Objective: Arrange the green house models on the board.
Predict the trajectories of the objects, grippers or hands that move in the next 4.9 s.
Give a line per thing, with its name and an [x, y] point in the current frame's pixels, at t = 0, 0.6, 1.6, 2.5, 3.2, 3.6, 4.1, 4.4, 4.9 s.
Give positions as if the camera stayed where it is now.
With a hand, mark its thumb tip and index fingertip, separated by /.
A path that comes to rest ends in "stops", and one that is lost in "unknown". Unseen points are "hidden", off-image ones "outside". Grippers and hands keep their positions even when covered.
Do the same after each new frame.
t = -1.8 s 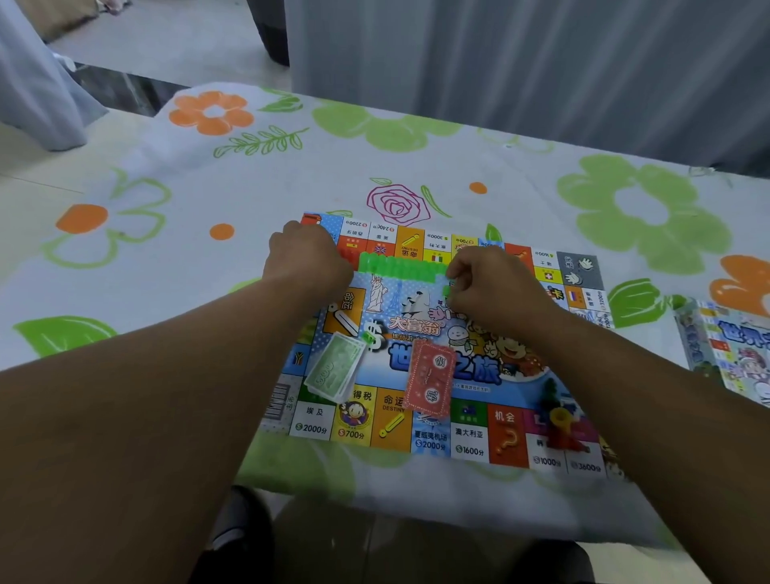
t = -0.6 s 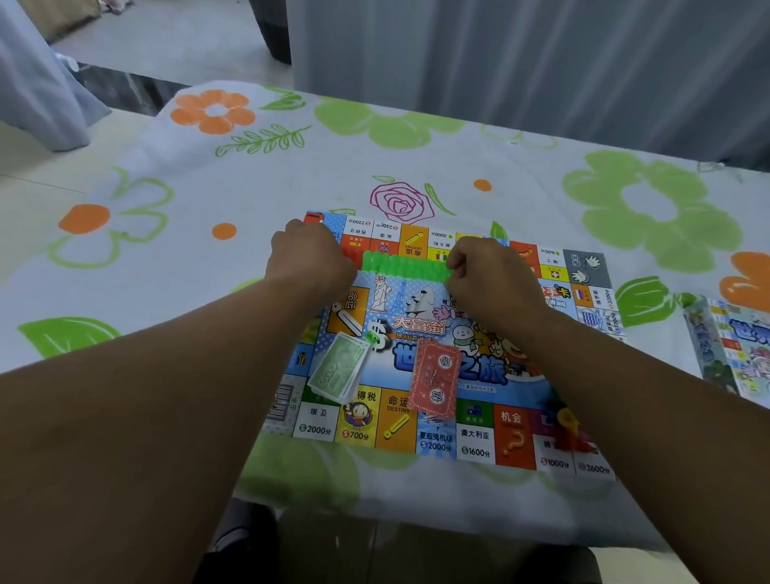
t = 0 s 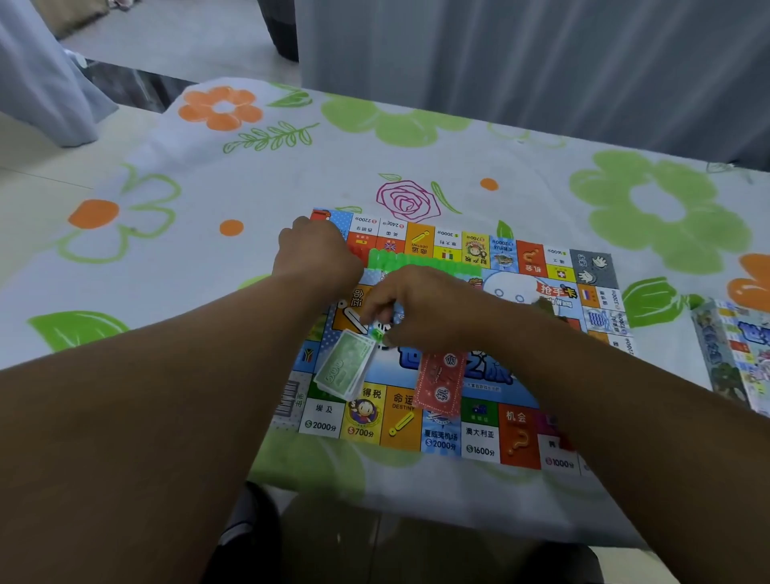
small green house model: [378, 334] hidden [462, 294] [464, 273] stops
right hand: [386, 339]/[362, 322] [446, 298]/[433, 290] [471, 291]/[465, 288] [481, 273]/[469, 267] [507, 267]/[490, 245] [487, 277]/[478, 250] [491, 281]/[486, 251] [489, 273]/[481, 254] [487, 274]/[479, 260]

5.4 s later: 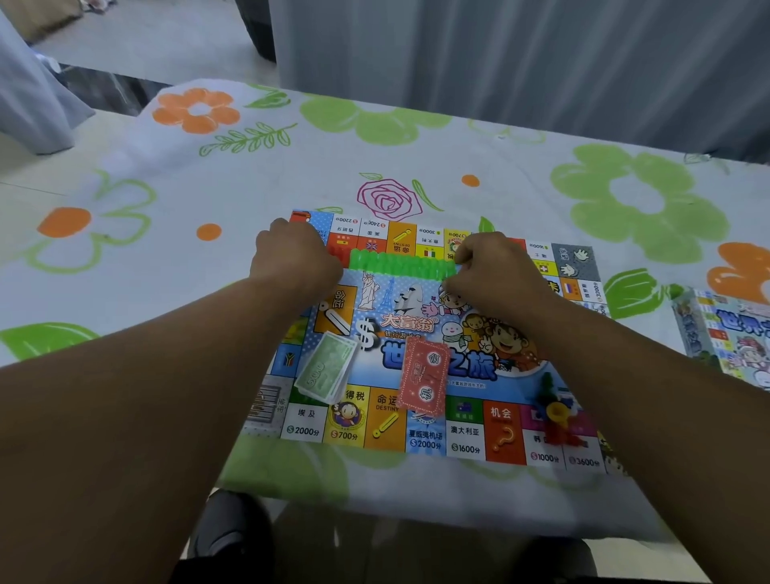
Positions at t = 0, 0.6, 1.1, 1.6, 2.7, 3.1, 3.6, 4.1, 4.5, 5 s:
tall olive building model: hidden hidden hidden hidden hidden hidden [534, 317] [534, 317] [533, 313] [538, 280]
left hand: [324, 256]/[307, 244] [326, 258]/[309, 245] [325, 257]/[309, 246] [323, 257]/[310, 249] [316, 255]/[298, 228] [342, 255]/[353, 238] [469, 283]/[472, 253] [486, 289]/[487, 267] [441, 282]/[444, 268] [447, 279]/[447, 266]
right hand: [452, 282]/[461, 271] [452, 280]/[462, 270] [453, 279]/[463, 270] [462, 269]/[468, 264] [491, 257]/[489, 255] [534, 283]/[532, 279] [596, 324]/[590, 328] [561, 299]/[563, 304] [529, 300]/[554, 304] [533, 273]/[562, 270]

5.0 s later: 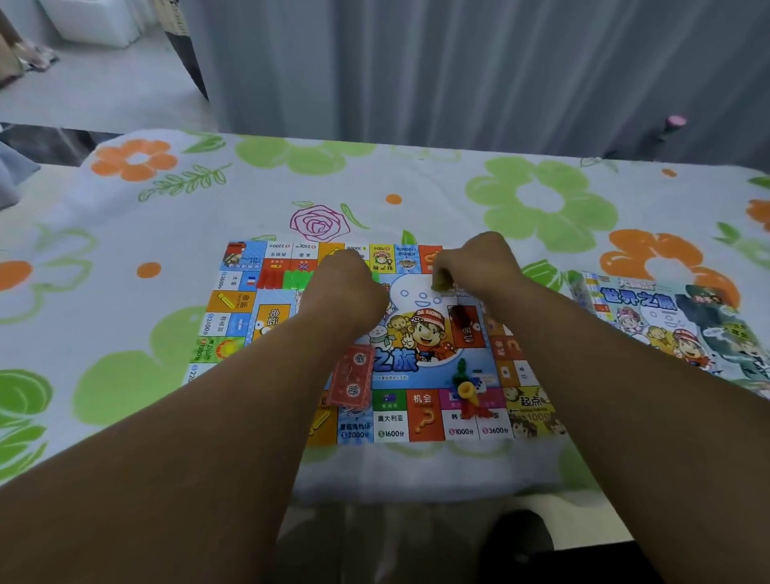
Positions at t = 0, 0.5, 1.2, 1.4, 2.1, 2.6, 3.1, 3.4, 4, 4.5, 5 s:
dark red building model: [458, 317] [458, 317] [458, 317] [458, 317] [458, 317] [458, 317] [458, 313] [468, 275] [463, 280] stops
left hand: [363, 288]/[364, 276] [372, 289]/[374, 277] [370, 286]/[368, 277] [372, 289]/[374, 279] [373, 289]/[371, 281] [372, 287]/[374, 277] [384, 287]/[382, 277] [383, 289]/[381, 277] stops
right hand: [441, 275]/[461, 269] [436, 274]/[441, 262] [447, 281]/[447, 265] [448, 282]/[453, 265] [454, 280]/[440, 262] [464, 282]/[455, 258] [456, 315]/[473, 316] [468, 285]/[477, 279] [469, 291]/[466, 283] [468, 291]/[463, 283] [481, 288]/[476, 278]

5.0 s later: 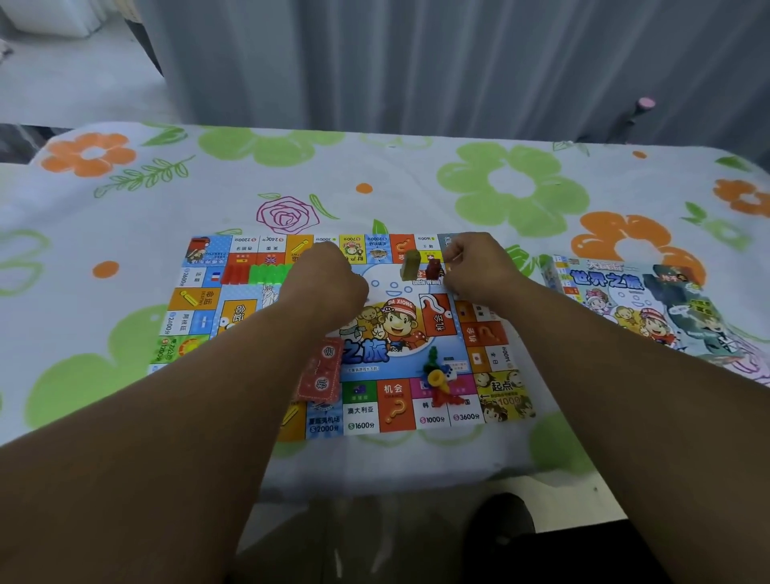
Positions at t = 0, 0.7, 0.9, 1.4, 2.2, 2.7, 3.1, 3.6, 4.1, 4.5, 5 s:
yellow pawn: [437, 379] [437, 379] [437, 379] [437, 379] [437, 379] [437, 379] [437, 379] [437, 379] [437, 379] [491, 431] [501, 389]
left hand: [346, 282]/[346, 273] [343, 286]/[341, 271] [341, 284]/[344, 271] [328, 285]/[334, 266] [311, 287]/[314, 270] [312, 286]/[317, 271] [315, 287]/[316, 271] [312, 282]/[313, 266] [357, 287]/[359, 273] [402, 298]/[402, 291] [416, 305]/[415, 291]
right hand: [453, 275]/[448, 266] [466, 389]/[455, 369] [459, 380]/[453, 365] [461, 364]/[463, 357] [376, 260]/[362, 242] [383, 264]/[376, 255] [383, 270]/[376, 253] [397, 251]/[386, 240] [431, 304]/[427, 292] [478, 405]/[482, 392] [504, 382]/[497, 380]

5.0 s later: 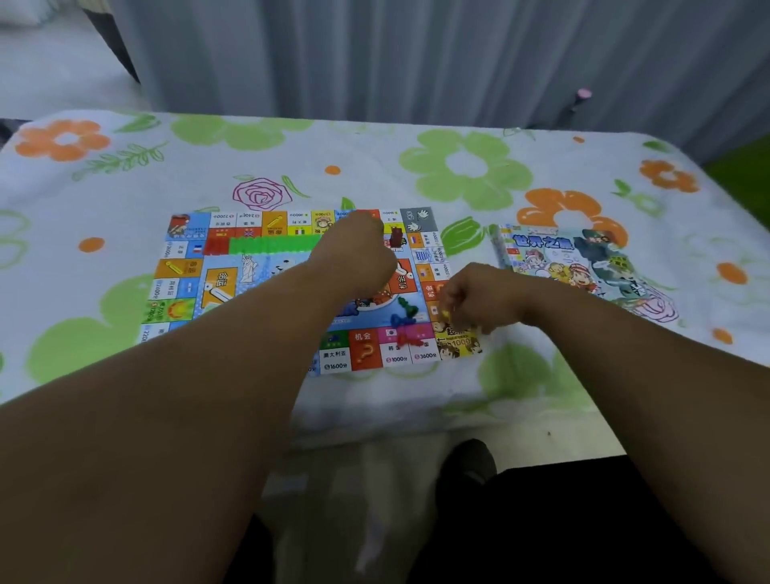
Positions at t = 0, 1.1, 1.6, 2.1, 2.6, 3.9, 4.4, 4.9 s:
yellow pawn: [446, 318] [433, 300] [446, 333] stops
dark green pawn: [408, 308] [408, 308] [411, 305] [463, 323] [466, 329] stops
blue pawn: [401, 320] [401, 320] [401, 320] [401, 320] [401, 320] [429, 319] [462, 337] [457, 350]
left hand: [377, 259]/[377, 249] [368, 262]/[363, 253] [357, 257]/[351, 252] [372, 263]/[365, 254] [374, 266]/[376, 256] [362, 268]/[363, 256] [362, 282]/[361, 264] [359, 289]/[355, 286]
right hand: [456, 324]/[449, 323] [436, 295]/[435, 296] [412, 300]/[415, 291] [476, 319]/[469, 315] [477, 333]/[466, 323] [438, 311]/[436, 306] [466, 327]/[472, 323] [467, 344]/[468, 337]

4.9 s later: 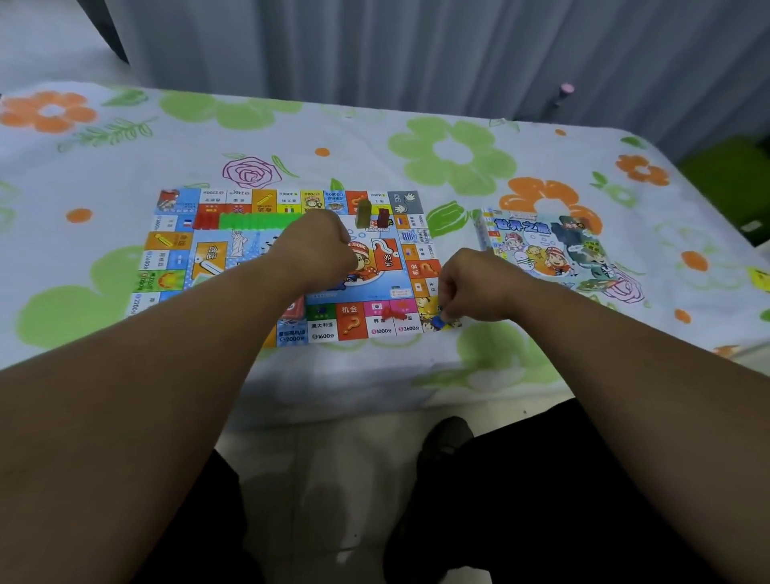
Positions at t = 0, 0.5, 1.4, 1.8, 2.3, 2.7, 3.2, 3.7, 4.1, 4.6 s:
red pawn: [395, 314] [395, 314] [395, 314] [393, 310] [391, 280] [444, 286] [453, 318] stops
left hand: [346, 261]/[342, 259] [347, 258]/[350, 246] [347, 259]/[348, 248] [341, 257]/[341, 241] [347, 256]/[348, 243] [369, 263]/[378, 241] [383, 264]/[384, 254] [381, 263]/[384, 252] [384, 265]/[385, 253] [374, 263]/[371, 254]
right hand: [447, 317]/[448, 310] [446, 318]/[445, 310] [418, 300]/[410, 291] [397, 313]/[398, 300] [402, 285]/[406, 282] [448, 279]/[442, 278] [461, 313]/[466, 309] [456, 315]/[460, 307] [452, 321]/[461, 308] [458, 280]/[461, 276]

